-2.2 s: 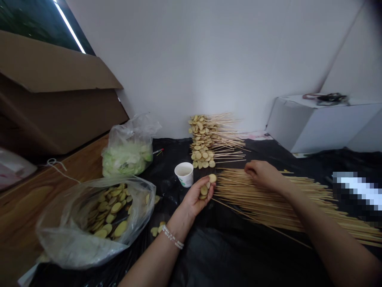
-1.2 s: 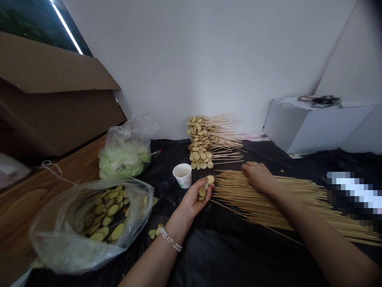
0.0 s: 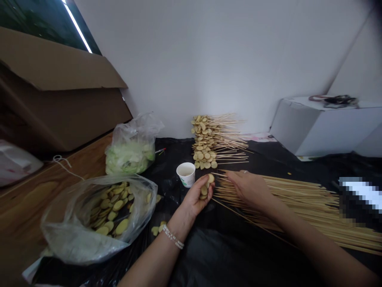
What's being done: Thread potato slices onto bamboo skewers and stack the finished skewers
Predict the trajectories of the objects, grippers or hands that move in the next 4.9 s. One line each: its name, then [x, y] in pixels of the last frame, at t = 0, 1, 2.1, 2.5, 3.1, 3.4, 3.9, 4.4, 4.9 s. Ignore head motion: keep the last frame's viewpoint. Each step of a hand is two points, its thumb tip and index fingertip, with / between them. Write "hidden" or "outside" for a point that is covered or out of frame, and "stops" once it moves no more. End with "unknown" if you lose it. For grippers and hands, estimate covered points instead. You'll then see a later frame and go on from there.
bamboo skewer: [237, 179] [236, 182] [236, 180] [236, 181] [237, 183] [237, 184] [237, 187] [238, 189] [237, 190]
left hand: [209, 177]/[207, 176] [209, 177]/[208, 172] [209, 178]/[206, 172] [209, 178]/[206, 173] [211, 177]/[209, 178] [212, 176]/[210, 179] [214, 179]/[212, 181] [217, 180]/[214, 184] [218, 182]/[215, 184]
right hand: [232, 180]/[230, 180] [231, 184]/[225, 181] [233, 184]/[224, 180] [233, 185]/[225, 181] [231, 185]/[226, 185] [233, 186]/[228, 187] [234, 189]/[227, 189] stops

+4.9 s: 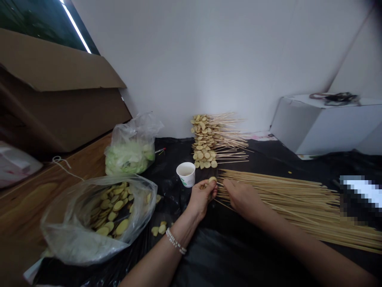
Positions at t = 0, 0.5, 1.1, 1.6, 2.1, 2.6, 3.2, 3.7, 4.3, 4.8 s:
bamboo skewer: [238, 190] [236, 187] [236, 187] [237, 192] [237, 189] [235, 190] [235, 190] [229, 187] [229, 183] [224, 188]
round potato slice: [213, 181] [211, 178] [212, 179] [214, 182] [214, 179] [211, 178] [212, 180] [212, 179] [220, 178] [215, 183]
left hand: [218, 181]/[215, 184] [213, 176]/[213, 179] [214, 178]/[215, 181] [217, 180]/[217, 184] [214, 177]/[216, 179] [212, 176]/[214, 179] [216, 179]/[216, 183] [214, 177]/[215, 181] [213, 176]/[218, 180] [207, 177]/[219, 175]
right hand: [232, 191]/[225, 191] [226, 184]/[225, 187] [232, 189]/[227, 191] [228, 188]/[227, 194] [225, 184]/[228, 193] [226, 185]/[227, 191] [232, 191]/[227, 191] [228, 187]/[226, 190] [227, 182]/[226, 187] [216, 195]/[220, 195]

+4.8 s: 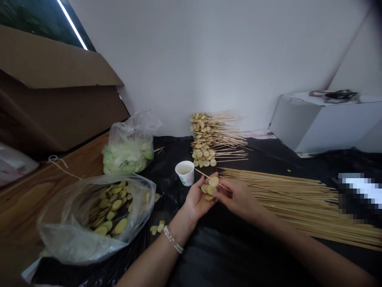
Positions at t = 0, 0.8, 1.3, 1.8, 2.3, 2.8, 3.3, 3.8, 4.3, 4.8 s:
bamboo skewer: [223, 187] [233, 177] [226, 181] [238, 174] [240, 178] [239, 178] [238, 179] [238, 179] [237, 181] [237, 182]
handful of potato slices: [208, 191] [210, 192] [205, 193] [201, 191] [200, 190] [201, 191] [203, 190] hidden hidden hidden
round potato slice: [214, 182] [222, 172] [217, 177] [227, 171] [229, 177] [229, 177] [228, 178] [227, 179] stops
round potato slice: hidden [220, 181] [213, 182] [205, 176] [204, 175] [204, 175] [205, 177] stops
left hand: [206, 176]/[217, 173] [209, 176]/[218, 177] [211, 180]/[210, 176] [207, 178]/[205, 173] [205, 175]/[203, 174] [205, 176]/[203, 174] [207, 178]/[205, 178] [209, 178]/[206, 179] [211, 178]/[207, 180] [214, 179]/[209, 181]
right hand: [215, 193]/[218, 194] [225, 179]/[228, 187] [223, 183]/[219, 182] [236, 174]/[230, 174] [239, 177]/[234, 179] [239, 177]/[234, 179] [238, 179]/[234, 183] [241, 182]/[235, 185] [241, 184]/[235, 185] [238, 184]/[233, 187]

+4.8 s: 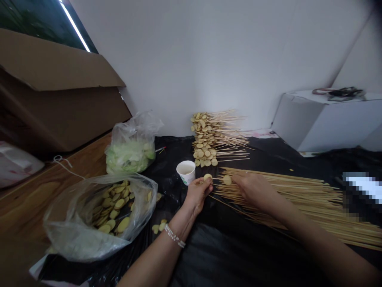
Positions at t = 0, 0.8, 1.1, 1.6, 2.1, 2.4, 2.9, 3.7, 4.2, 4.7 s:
bamboo skewer: [238, 182] [234, 184] [245, 178] [242, 179] [242, 180] [239, 181] [240, 182] [233, 186] [235, 185] [239, 185]
round potato slice: [227, 180] [223, 182] [235, 177] [231, 177] [231, 179] [228, 180] [229, 180] [222, 184] [224, 182] [228, 183]
left hand: [215, 178]/[210, 181] [217, 180]/[213, 181] [209, 175]/[206, 176] [208, 175]/[206, 175] [208, 175]/[207, 176] [209, 175]/[208, 177] [207, 176]/[207, 177] [213, 178]/[212, 180] stops
right hand: [240, 184]/[235, 187] [231, 183]/[234, 192] [240, 178]/[240, 183] [240, 178]/[235, 182] [239, 179]/[238, 186] [237, 180]/[236, 187] [238, 180]/[238, 189] [231, 184]/[232, 193] stops

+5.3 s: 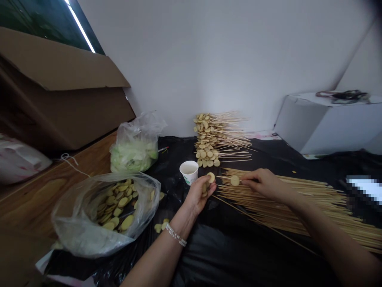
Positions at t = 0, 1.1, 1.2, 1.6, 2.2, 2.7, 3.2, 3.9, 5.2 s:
bamboo skewer: [245, 183] [245, 181] [245, 181] [244, 182] [241, 182] [241, 183] [240, 183] [238, 184] [236, 188]
round potato slice: [235, 180] [234, 179] [234, 179] [234, 180] [231, 180] [230, 181] [230, 182] [228, 182] [225, 185]
right hand: [242, 181]/[237, 185] [243, 180]/[236, 183] [242, 180]/[236, 183] [242, 180]/[238, 186] [244, 185]/[241, 188] [245, 186]/[240, 188] [243, 187]/[239, 191] [239, 186]/[236, 190] [236, 189]/[233, 194]

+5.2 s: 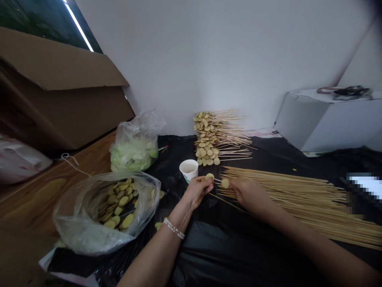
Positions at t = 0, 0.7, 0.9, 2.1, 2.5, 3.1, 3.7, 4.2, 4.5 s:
bamboo skewer: [236, 187] [235, 187] [234, 188] [236, 179] [233, 183] [234, 180] [231, 181] [241, 173] [243, 178]
handful of potato slices: hidden hidden hidden [209, 186] [212, 189] [215, 191] [214, 194] [207, 190] [206, 187]
round potato slice: [225, 183] [224, 184] [222, 184] [225, 173] [222, 177] [223, 174] [221, 176] [232, 170] [233, 177]
round potato slice: [209, 178] [210, 179] [214, 180] [217, 168] [213, 171] [215, 170] [212, 173] [222, 167] [223, 175]
left hand: [216, 179]/[213, 180] [218, 181]/[214, 181] [220, 182]/[215, 183] [208, 177]/[217, 172] [212, 181]/[221, 175] [214, 176]/[223, 176] [217, 177]/[222, 181] [213, 177]/[211, 173] [210, 175]/[209, 172]
right hand: [236, 187]/[233, 192] [232, 187]/[230, 193] [229, 186]/[230, 195] [231, 178]/[226, 179] [226, 185]/[222, 184] [227, 181]/[223, 183] [229, 181]/[226, 184] [239, 174]/[235, 177] [241, 177]/[237, 181]

